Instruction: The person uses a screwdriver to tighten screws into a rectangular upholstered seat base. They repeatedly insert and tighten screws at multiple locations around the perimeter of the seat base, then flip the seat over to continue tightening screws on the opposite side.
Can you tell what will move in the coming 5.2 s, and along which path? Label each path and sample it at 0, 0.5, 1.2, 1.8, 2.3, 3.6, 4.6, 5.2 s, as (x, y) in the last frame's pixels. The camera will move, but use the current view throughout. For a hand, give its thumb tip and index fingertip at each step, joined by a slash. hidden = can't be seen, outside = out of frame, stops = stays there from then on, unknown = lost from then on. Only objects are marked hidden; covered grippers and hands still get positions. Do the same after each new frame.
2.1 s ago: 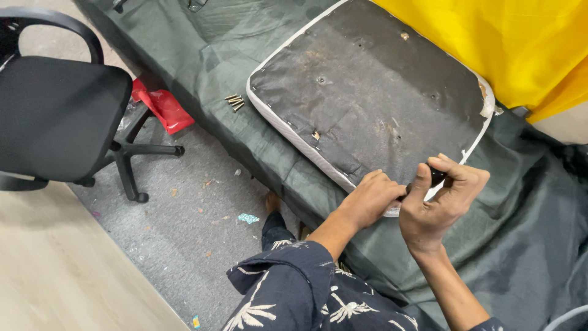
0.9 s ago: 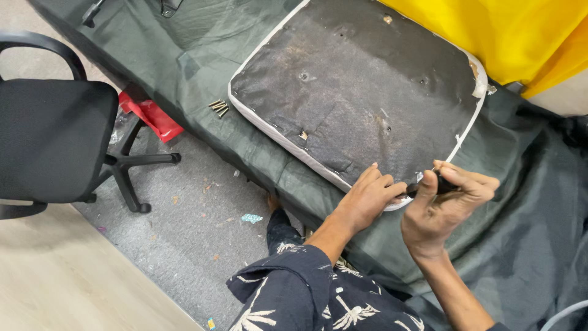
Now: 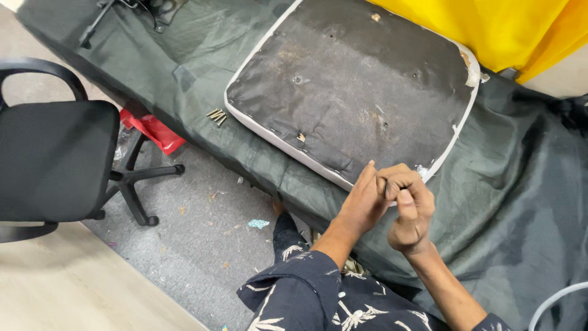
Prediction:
black-handled screwdriver: (382, 187) (398, 187) (420, 187) (428, 178) (422, 181) (423, 175) (413, 179) (419, 185)
left hand: (390, 193)/(390, 177) (387, 201)/(392, 186) (395, 197)/(397, 185) (398, 203)/(391, 185) (396, 199)/(389, 189) (394, 198)/(391, 189) (392, 200)/(389, 190) (389, 200)/(387, 188)
right hand: (404, 190)/(390, 189) (388, 189)/(394, 212) (476, 164)/(444, 194) (439, 140)/(423, 177) (456, 133)/(446, 152) (416, 146)/(436, 142) (416, 159)/(429, 149) (429, 179)/(442, 165)

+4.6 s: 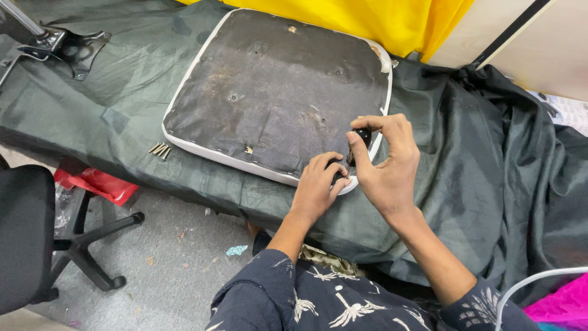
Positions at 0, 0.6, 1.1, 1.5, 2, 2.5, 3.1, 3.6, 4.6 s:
black-handled screwdriver: (354, 153) (358, 155) (365, 154) (365, 150) (365, 149) (363, 152) (373, 152) (369, 162) (383, 163)
left hand: (348, 183)/(343, 175) (346, 184)/(341, 174) (346, 182)/(340, 173) (347, 184)/(343, 173) (347, 185)/(342, 171) (345, 183)/(344, 172) (339, 193)/(343, 172) (334, 199)/(347, 172) (324, 207)/(329, 165)
right hand: (353, 135)/(360, 123) (366, 148)/(372, 133) (380, 145)/(383, 131) (378, 138)/(388, 118) (374, 138)/(382, 120) (368, 131)/(382, 121) (389, 136)/(403, 121) (382, 142)/(396, 132) (405, 145)/(433, 124)

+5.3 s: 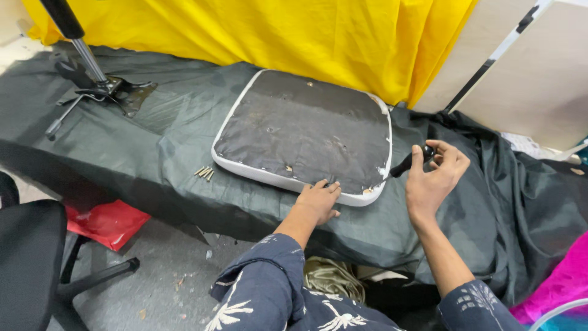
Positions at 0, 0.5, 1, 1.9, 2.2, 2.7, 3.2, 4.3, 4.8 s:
black-handled screwdriver: (401, 167) (401, 171) (378, 163) (382, 158) (382, 154) (386, 156) (387, 159) (380, 158) (388, 160)
left hand: (335, 217)/(338, 189) (349, 210)/(338, 189) (361, 207)/(355, 190) (365, 194)/(357, 187) (364, 191)/(357, 186) (369, 190)/(355, 189) (360, 197)/(358, 192) stops
right hand: (416, 148)/(430, 142) (415, 152)/(429, 153) (380, 145)/(388, 140) (379, 148)/(391, 140) (382, 147)/(389, 137) (385, 148)/(398, 138) (395, 143)/(405, 131) (378, 143)/(392, 136) (397, 145)/(406, 142)

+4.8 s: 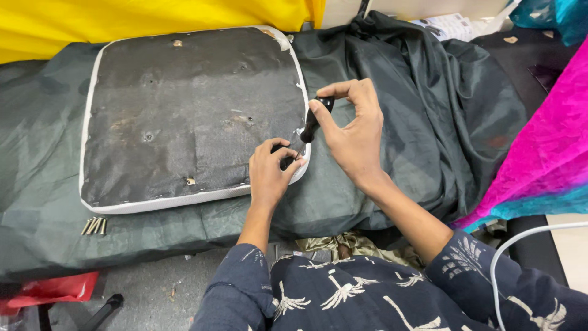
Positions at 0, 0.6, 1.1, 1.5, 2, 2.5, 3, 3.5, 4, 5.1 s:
black-handled screwdriver: (310, 129) (299, 129) (294, 131) (306, 124) (309, 132) (315, 130) (315, 129) (316, 126) (312, 121) (297, 123)
left hand: (304, 163)/(296, 159) (305, 163)/(290, 159) (303, 163)/(292, 158) (300, 161)/(293, 146) (302, 163)/(301, 147) (298, 170)/(301, 146) (299, 168)/(298, 144) (296, 167)/(293, 150) (296, 176)/(288, 155) (302, 165)/(284, 154)
right hand: (315, 103)/(325, 95) (306, 117)/(306, 103) (300, 120)/(300, 105) (320, 112)/(324, 96) (311, 118)/(317, 107) (324, 111)/(337, 93) (333, 110)/(337, 93) (330, 109)/(336, 91) (318, 95)/(324, 83) (304, 107)/(299, 93)

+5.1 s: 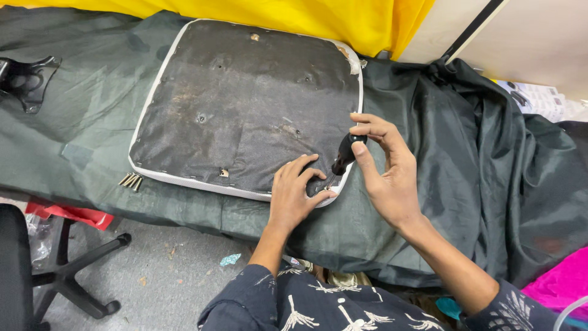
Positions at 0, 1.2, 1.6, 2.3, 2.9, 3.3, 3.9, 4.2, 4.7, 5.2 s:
black-handled screwdriver: (343, 160) (344, 171) (351, 167) (352, 167) (343, 169) (348, 170) (347, 176) stops
right hand: (356, 146)/(354, 131) (340, 153)/(359, 140) (355, 149)/(369, 136) (355, 158)/(365, 138) (353, 160)/(354, 139) (358, 160)/(359, 148) (342, 168)/(359, 150) (345, 169)/(355, 150) (342, 169)/(359, 149) (340, 162)/(361, 153)

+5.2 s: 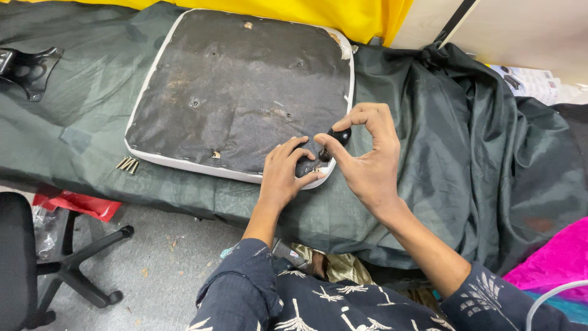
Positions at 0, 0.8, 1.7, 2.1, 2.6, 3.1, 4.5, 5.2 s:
right hand: (322, 136)/(342, 125) (319, 129)/(335, 120) (338, 130)/(338, 119) (328, 127)/(335, 110) (336, 125)/(339, 108) (323, 131)/(337, 126) (332, 139)/(330, 128) (314, 139)/(332, 123)

